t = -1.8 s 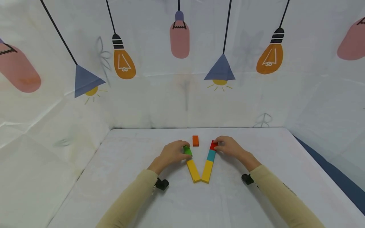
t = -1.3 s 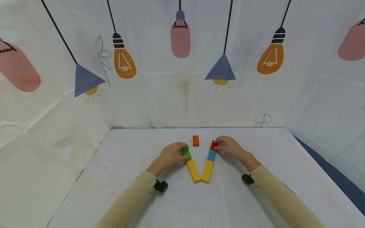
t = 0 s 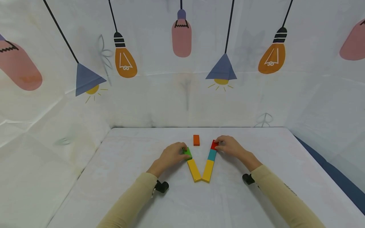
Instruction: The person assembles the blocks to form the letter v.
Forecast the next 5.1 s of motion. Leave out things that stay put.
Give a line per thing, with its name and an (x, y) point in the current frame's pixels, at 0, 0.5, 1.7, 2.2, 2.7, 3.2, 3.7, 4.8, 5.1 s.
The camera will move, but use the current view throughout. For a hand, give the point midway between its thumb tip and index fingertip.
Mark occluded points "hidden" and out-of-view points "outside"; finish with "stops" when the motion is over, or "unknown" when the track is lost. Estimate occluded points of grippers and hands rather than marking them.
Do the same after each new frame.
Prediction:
left hand: (189, 157) (189, 157) (190, 157) (190, 157) (189, 157) (189, 157) (190, 157) (190, 150) (192, 148)

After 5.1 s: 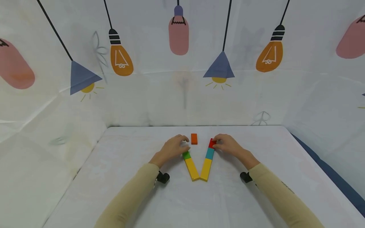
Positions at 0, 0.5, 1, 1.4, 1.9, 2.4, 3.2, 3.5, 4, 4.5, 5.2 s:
orange block: (194, 139) (194, 139) (195, 139) (195, 139) (195, 139) (194, 137) (189, 134) (188, 135) (185, 136) (183, 139) (181, 140)
left hand: (189, 147) (191, 144) (194, 141) (196, 142) (195, 141) (195, 141) (190, 138) (188, 139) (186, 139) (183, 142) (181, 143)

